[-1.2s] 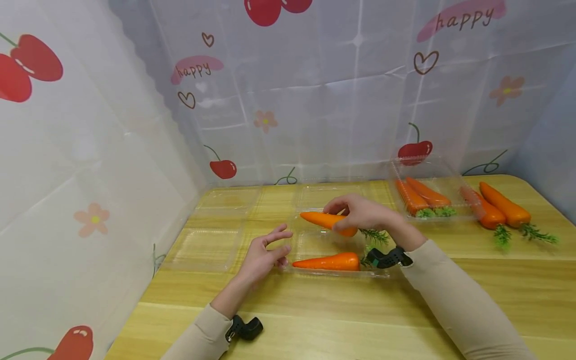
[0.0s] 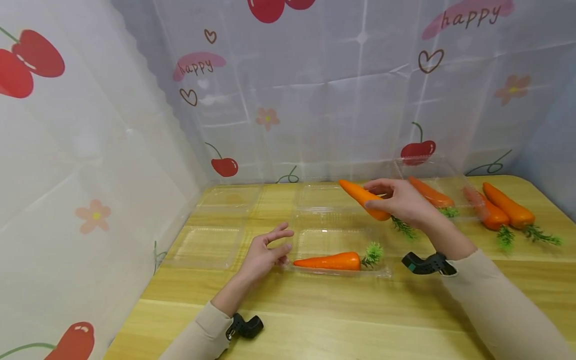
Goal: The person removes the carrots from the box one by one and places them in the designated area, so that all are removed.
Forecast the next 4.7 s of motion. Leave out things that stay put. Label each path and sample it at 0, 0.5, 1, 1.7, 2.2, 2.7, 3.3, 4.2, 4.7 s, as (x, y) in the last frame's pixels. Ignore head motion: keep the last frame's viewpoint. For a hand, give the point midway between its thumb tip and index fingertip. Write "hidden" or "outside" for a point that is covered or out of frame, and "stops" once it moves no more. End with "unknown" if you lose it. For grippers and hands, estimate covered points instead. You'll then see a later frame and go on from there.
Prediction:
orange toy carrot: (365, 199) (389, 196) (413, 191) (464, 184) (496, 182) (515, 186) (536, 190) (527, 204) (523, 206)
right hand: (366, 197) (388, 192) (414, 187) (463, 180) (497, 175) unknown

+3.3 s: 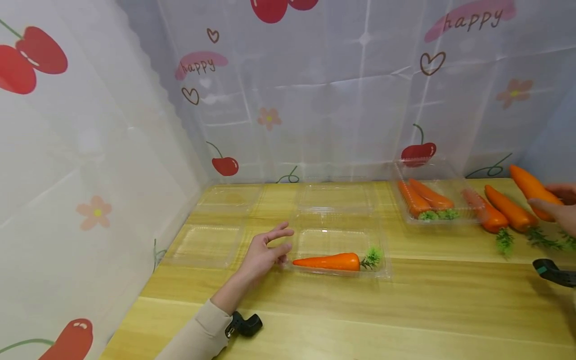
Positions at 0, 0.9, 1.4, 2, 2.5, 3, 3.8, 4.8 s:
orange toy carrot: (536, 193) (527, 207) (523, 209) stops
right hand: (542, 187) (533, 203) (543, 200) (518, 186) (479, 185) (445, 191) (390, 215) (349, 247)

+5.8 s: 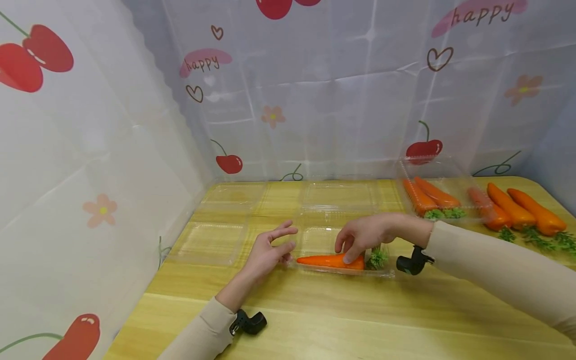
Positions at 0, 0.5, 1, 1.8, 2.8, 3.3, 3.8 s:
red-orange toy carrot: (335, 261) (335, 262) (335, 262) (337, 245) (372, 210) (406, 190) (440, 174)
right hand: (343, 258) (341, 261) (343, 264) (345, 248) (379, 211) (412, 191) (447, 175)

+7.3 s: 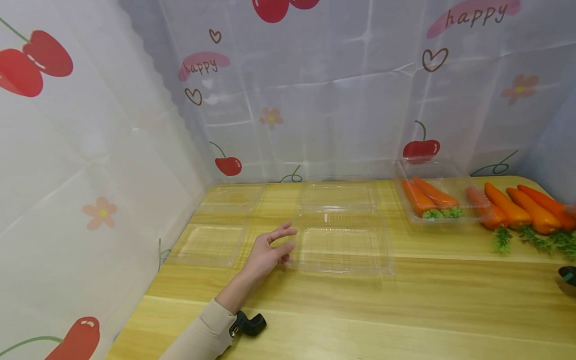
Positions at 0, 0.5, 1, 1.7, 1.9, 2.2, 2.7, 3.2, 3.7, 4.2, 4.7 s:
open clear plastic clamshell box: (340, 227) (340, 227) (340, 227) (340, 227) (340, 227) (340, 227) (339, 227) (332, 226) (320, 225) (305, 225) (294, 225)
left hand: (298, 239) (298, 238) (297, 238) (298, 238) (297, 238) (298, 239) (296, 238) (289, 235) (277, 234) (260, 231) (251, 230)

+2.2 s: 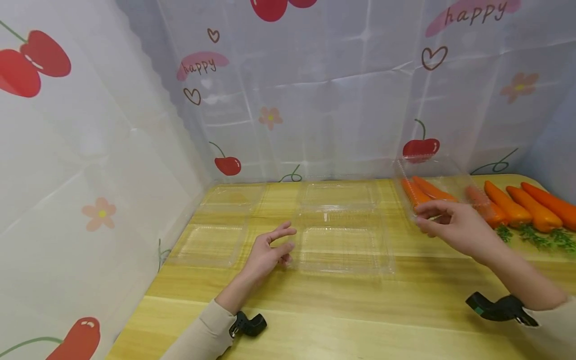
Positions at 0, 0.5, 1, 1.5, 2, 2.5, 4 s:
open clear plastic clamshell box: (340, 226) (339, 227) (331, 226) (320, 225) (305, 225) (294, 225) (290, 224)
left hand: (297, 238) (296, 237) (289, 235) (277, 233) (260, 230) (250, 230) (248, 225)
right hand: (416, 218) (388, 237) (378, 235) (367, 231) (349, 234) (336, 236) (332, 230)

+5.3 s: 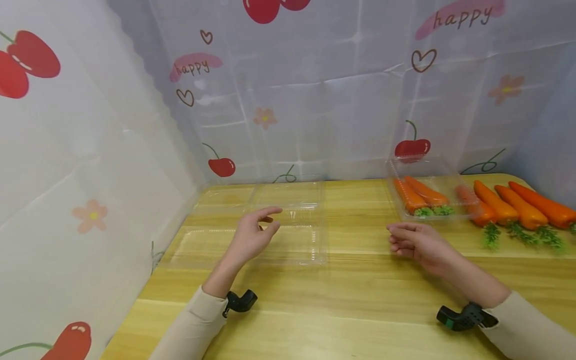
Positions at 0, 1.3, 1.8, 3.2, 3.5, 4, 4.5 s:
closed clear plastic box with two carrots: (430, 191) (431, 190) (428, 193) (412, 205) (410, 208) (405, 209) (397, 205)
left hand: (285, 217) (373, 227) (398, 239) (373, 206) (365, 202) (356, 201) (358, 208)
right hand: (390, 229) (413, 218) (414, 221) (430, 239) (434, 241) (436, 244) (442, 234)

